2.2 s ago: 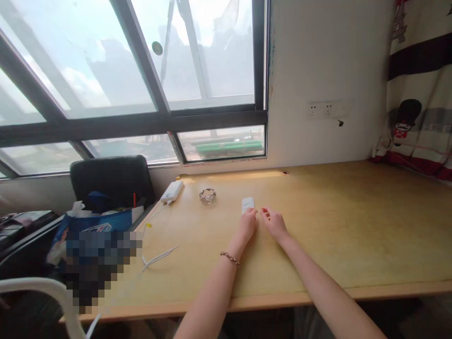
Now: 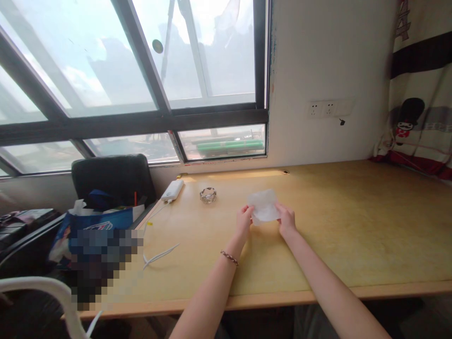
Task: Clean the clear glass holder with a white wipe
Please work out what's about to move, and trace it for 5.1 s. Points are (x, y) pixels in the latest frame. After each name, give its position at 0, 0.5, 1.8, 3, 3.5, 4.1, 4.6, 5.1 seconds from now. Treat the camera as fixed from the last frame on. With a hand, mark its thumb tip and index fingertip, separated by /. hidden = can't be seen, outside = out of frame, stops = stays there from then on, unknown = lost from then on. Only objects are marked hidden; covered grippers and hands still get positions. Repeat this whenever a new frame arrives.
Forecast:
white wipe: (263, 206) (273, 205) (262, 198) (257, 201) (256, 216) (264, 219) (258, 219) (259, 223)
clear octagonal glass holder: (208, 195) (208, 195) (259, 204) (255, 210) (244, 205) (254, 214) (253, 211) (249, 212)
left hand: (256, 208)/(257, 205) (247, 206)/(246, 206) (257, 210)/(256, 209) (254, 212)/(260, 214) (249, 208)/(249, 207) (259, 217)/(259, 220) (254, 214)/(253, 215) (243, 204)/(253, 214)
right hand: (275, 204)/(273, 205) (278, 203)/(280, 203) (269, 204)/(265, 196) (265, 209)/(257, 203) (261, 210)/(256, 208) (265, 208)/(265, 218) (263, 209)/(256, 219) (260, 210)/(252, 212)

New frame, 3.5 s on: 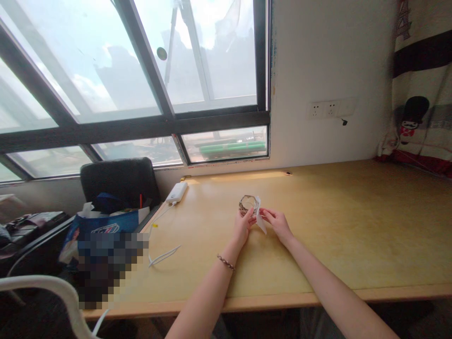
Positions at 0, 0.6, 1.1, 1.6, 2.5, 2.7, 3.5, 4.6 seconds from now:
white wipe: (260, 218) (267, 220) (262, 220) (263, 225) (264, 219) (264, 220) (265, 223) (261, 231)
clear octagonal glass holder: (248, 206) (257, 215) (256, 212) (253, 213) (261, 208) (261, 209) (259, 210) (256, 211)
left hand: (253, 210)/(253, 208) (263, 218)/(262, 221) (258, 215)/(257, 217) (247, 205)/(257, 215) (259, 213)/(260, 208) (255, 210)/(259, 206) (258, 210)/(262, 207) (247, 207)/(254, 208)
right hand: (265, 211)/(259, 209) (269, 209)/(269, 220) (266, 210)/(259, 220) (264, 211)/(256, 213) (266, 209)/(261, 209) unknown

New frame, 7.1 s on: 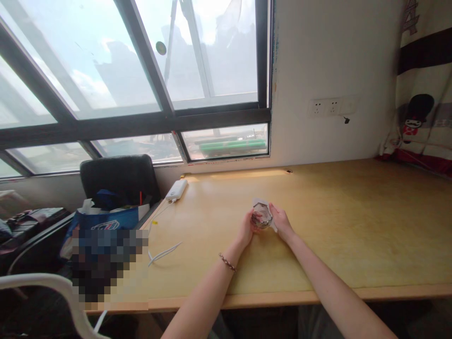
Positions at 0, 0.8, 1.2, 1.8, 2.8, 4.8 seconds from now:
white wipe: (268, 216) (268, 219) (268, 227) (267, 222) (266, 223) (268, 231)
left hand: (253, 209)/(262, 216) (264, 215)/(261, 209) (252, 209)/(260, 219) (260, 211)/(261, 208) (257, 209)/(259, 207) unknown
right hand: (270, 206)/(263, 208) (269, 209)/(267, 216) (264, 211)/(264, 221) (269, 209)/(267, 215) (269, 208)/(267, 214) (263, 211)/(267, 223)

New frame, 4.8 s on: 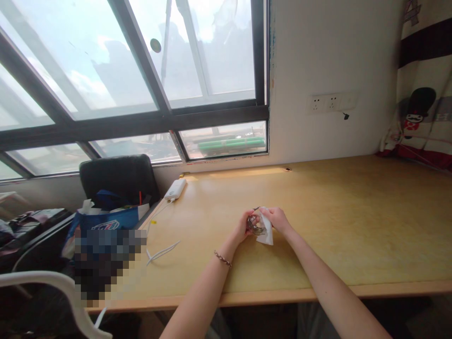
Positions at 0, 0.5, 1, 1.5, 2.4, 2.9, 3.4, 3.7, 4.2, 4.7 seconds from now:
white wipe: (266, 229) (259, 228) (273, 219) (270, 220) (260, 226) (269, 217) (266, 210) (265, 206) (264, 203) (258, 196)
right hand: (261, 209)/(265, 221) (264, 209)/(260, 221) (269, 207)/(268, 206) (270, 204)/(268, 209) (260, 209)/(255, 214) (274, 200)/(273, 216) unknown

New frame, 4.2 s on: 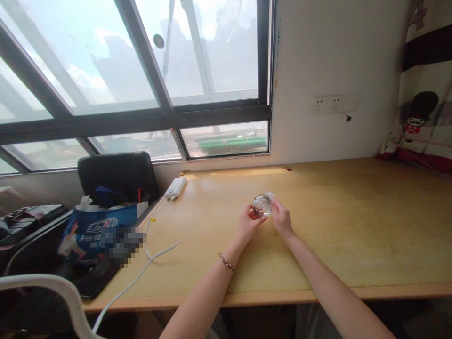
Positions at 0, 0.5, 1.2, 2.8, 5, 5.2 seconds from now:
white wipe: (266, 203) (261, 197) (265, 207) hidden (265, 201) (262, 194)
left hand: (267, 218)/(260, 209) (266, 218)/(260, 213) (266, 214)/(259, 206) (262, 210)/(261, 210) (255, 206)/(257, 212) (250, 204)/(259, 218)
right hand: (273, 203)/(269, 196) (266, 211)/(257, 203) (273, 202)/(265, 200) unknown

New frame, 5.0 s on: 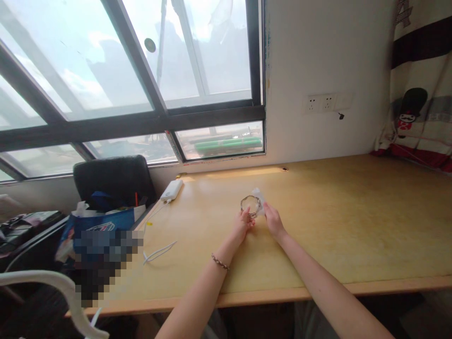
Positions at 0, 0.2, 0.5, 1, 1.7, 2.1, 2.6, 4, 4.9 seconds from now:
white wipe: (258, 201) (255, 195) (244, 202) (261, 202) (254, 211) (250, 215) (243, 202) (250, 206) (250, 218)
clear octagonal glass holder: (250, 206) (251, 208) (246, 210) (252, 207) (251, 208) (250, 208) (249, 206) (262, 206) (260, 204)
left hand: (249, 206)/(252, 212) (244, 204)/(253, 218) (242, 206)/(251, 211) (251, 208)/(259, 213) (250, 207)/(254, 203) (241, 204)/(249, 203) (239, 204)/(244, 203) (244, 205)/(251, 206) (250, 207)/(254, 212)
right hand: (264, 204)/(258, 200) (262, 207)/(258, 196) (251, 219)/(243, 210) (267, 200)/(261, 198) unknown

